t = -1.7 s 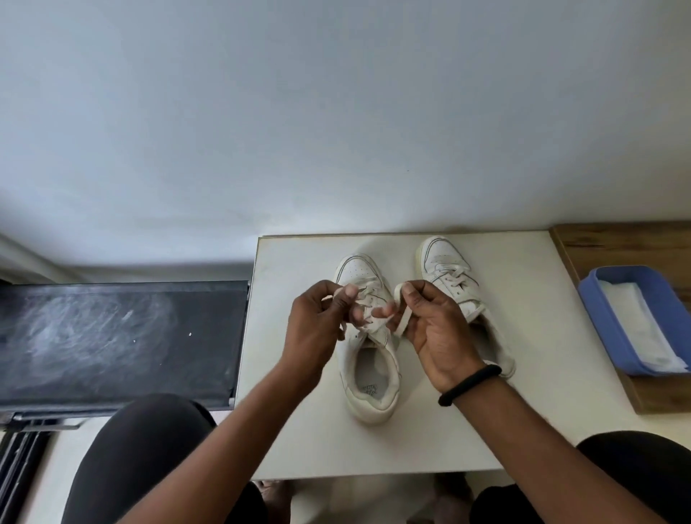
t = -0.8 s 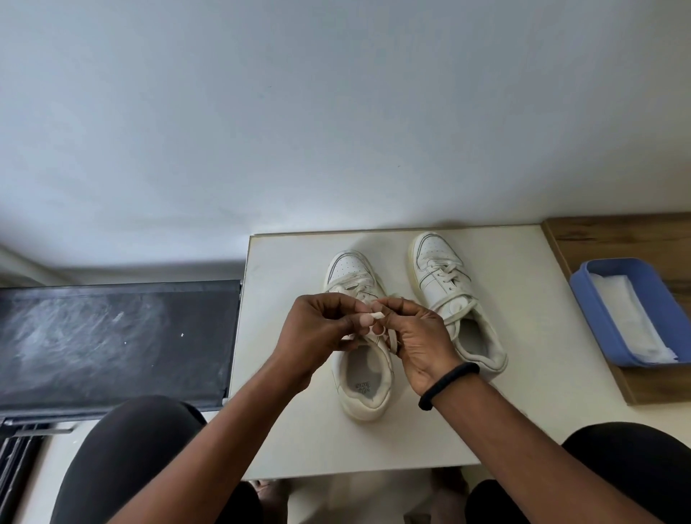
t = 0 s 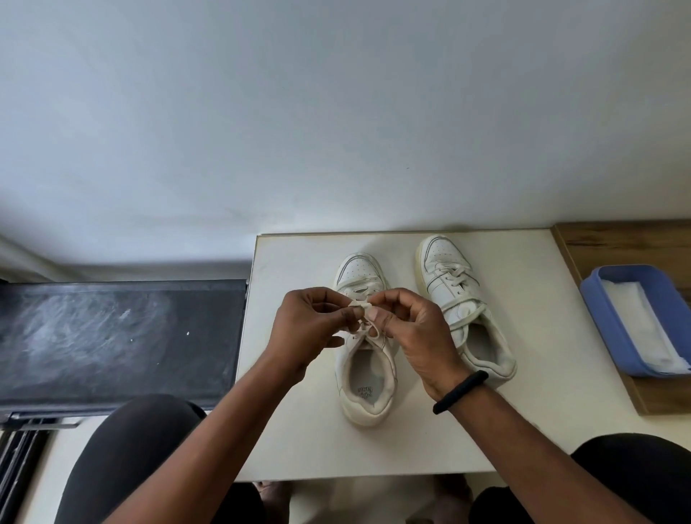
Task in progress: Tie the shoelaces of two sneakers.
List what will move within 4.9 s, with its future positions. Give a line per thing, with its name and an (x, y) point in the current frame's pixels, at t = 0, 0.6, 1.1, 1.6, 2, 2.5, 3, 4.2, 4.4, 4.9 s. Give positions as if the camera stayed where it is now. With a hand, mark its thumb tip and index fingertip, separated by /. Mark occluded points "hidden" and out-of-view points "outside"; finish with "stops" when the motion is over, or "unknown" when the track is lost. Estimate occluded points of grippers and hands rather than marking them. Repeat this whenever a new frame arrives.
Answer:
left hand: (361, 313)/(353, 314) (366, 318)/(362, 317) (365, 306)/(355, 317) (363, 303)/(351, 314) (356, 300)/(343, 315) (359, 299)/(351, 315) (335, 296)/(328, 315) (325, 305)/(314, 320) (328, 309)/(317, 323) (327, 320)/(327, 336)
right hand: (372, 312)/(371, 305) (379, 312)/(372, 316) (367, 318)/(364, 320) (371, 310)/(388, 335) (366, 325)/(367, 328) (360, 317)/(367, 327) (396, 340)/(397, 347) (413, 346)/(420, 346) (416, 344)/(424, 343) (407, 329)/(410, 331)

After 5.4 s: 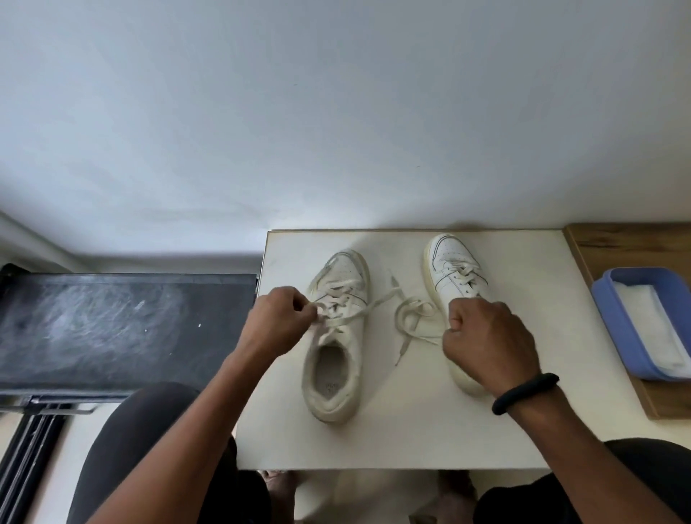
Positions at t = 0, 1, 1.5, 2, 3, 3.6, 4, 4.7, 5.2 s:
left hand: (313, 304)/(309, 317) (343, 330)/(344, 318) (338, 326)/(343, 316) (337, 322)/(333, 320) (335, 330)/(337, 322) (336, 332)/(338, 324) (337, 327)/(342, 324) (334, 329)/(337, 326) (331, 325)/(339, 327)
right hand: (461, 331)/(465, 331) (384, 319)/(382, 317) (447, 281)/(431, 241) (410, 275)/(390, 264) (343, 341)/(359, 362) (343, 341)/(364, 365) (347, 335)/(363, 360) (341, 340)/(354, 363) (334, 331)/(339, 341)

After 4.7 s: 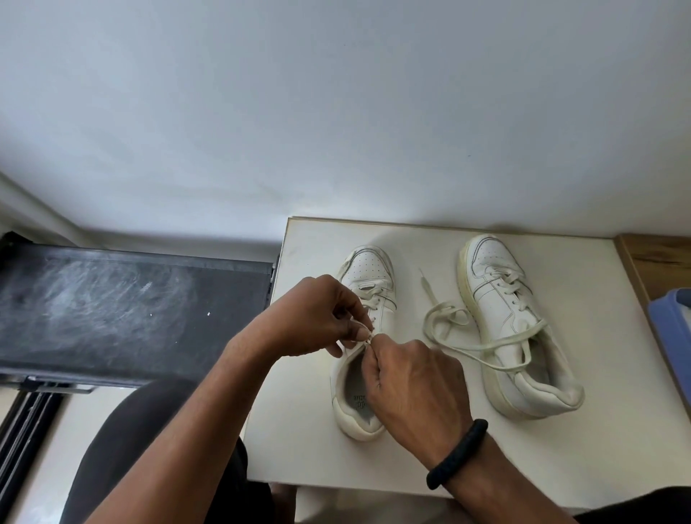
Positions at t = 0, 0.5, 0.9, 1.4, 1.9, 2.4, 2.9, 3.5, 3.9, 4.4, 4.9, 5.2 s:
left hand: (360, 333)/(364, 330) (357, 328)/(366, 331) (356, 327)/(364, 331) (357, 330)/(366, 332) (359, 333)/(361, 333) (346, 325)/(359, 331) (356, 327)/(358, 333) (356, 327)/(364, 330) (356, 327)/(363, 329) (340, 281)/(349, 269) (361, 325)/(356, 333) (351, 325)/(352, 333)
right hand: (371, 348)/(385, 375) (365, 338)/(368, 349) (368, 338)/(380, 333) (372, 343)/(387, 349) (360, 345)/(376, 354) (369, 341)/(375, 346) (369, 342)/(382, 354) (360, 340)/(372, 328) (363, 334)/(370, 329) (364, 342)/(372, 339) (374, 339)/(372, 341) (370, 339)/(372, 341)

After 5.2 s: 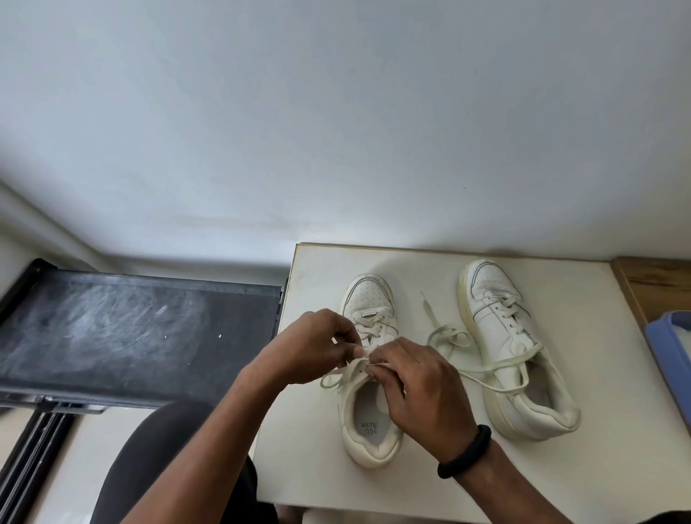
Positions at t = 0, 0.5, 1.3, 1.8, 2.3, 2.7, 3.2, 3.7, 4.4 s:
left hand: (356, 348)/(357, 356) (329, 332)/(329, 342) (320, 324)/(321, 340) (330, 324)/(336, 329) (335, 342)/(350, 347) (317, 331)/(329, 337) (310, 332)/(325, 336) (326, 365)/(323, 402) (326, 331)/(325, 361)
right hand: (374, 362)/(376, 363) (406, 381)/(397, 372) (370, 378)/(384, 377) (371, 376)/(390, 380) (370, 376)/(390, 376) (372, 374)/(390, 378) (372, 373)/(393, 380) (373, 373)/(395, 380) (378, 368)/(402, 376)

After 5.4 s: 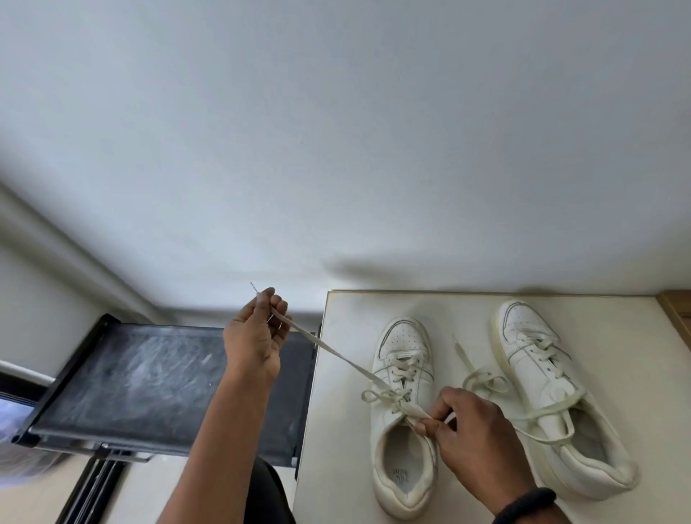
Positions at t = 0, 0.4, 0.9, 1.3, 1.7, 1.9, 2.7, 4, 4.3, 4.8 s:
left hand: (268, 293)/(276, 290) (400, 398)/(413, 393) (371, 377)/(394, 377) (391, 390)/(394, 392) (383, 396)/(390, 401) (387, 394)/(393, 398) (390, 395)/(397, 402) (401, 396)/(395, 402) (391, 389)/(396, 403) (396, 396)/(399, 416)
right hand: (413, 420)/(440, 428) (422, 416)/(445, 423) (396, 405)/(398, 392) (397, 410)/(400, 397) (411, 410)/(408, 407) (408, 409)/(409, 406) (405, 405)/(409, 404) (403, 404)/(405, 405) (412, 397)/(406, 396) (414, 398)/(411, 404)

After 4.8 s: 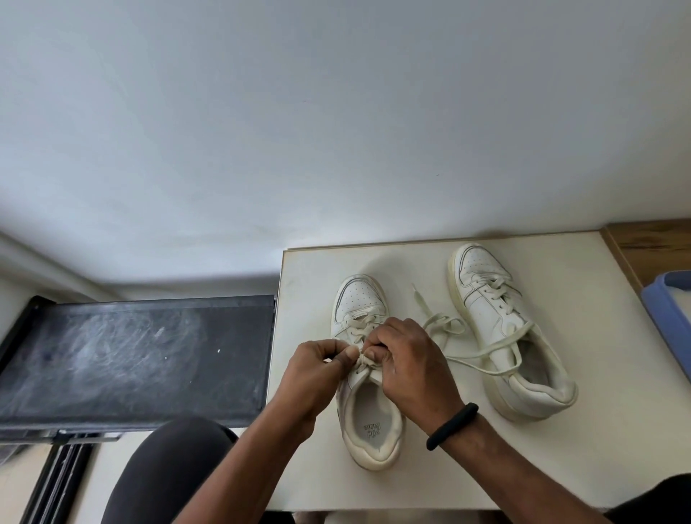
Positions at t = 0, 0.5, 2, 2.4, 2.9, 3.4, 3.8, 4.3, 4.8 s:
left hand: (355, 348)/(357, 367) (357, 341)/(356, 365) (364, 346)/(357, 364) (358, 366)/(357, 366) (375, 380)/(383, 358) (370, 376)/(379, 359) (358, 365)/(374, 354) (352, 363)/(366, 347) (365, 370)/(374, 358)
right hand: (372, 348)/(369, 354) (367, 365)/(365, 352) (379, 350)/(375, 346) (366, 360)/(375, 360) (390, 372)/(393, 373) (425, 388)/(430, 395) (454, 401)/(458, 412) (456, 393)/(459, 407) (398, 434)/(396, 407)

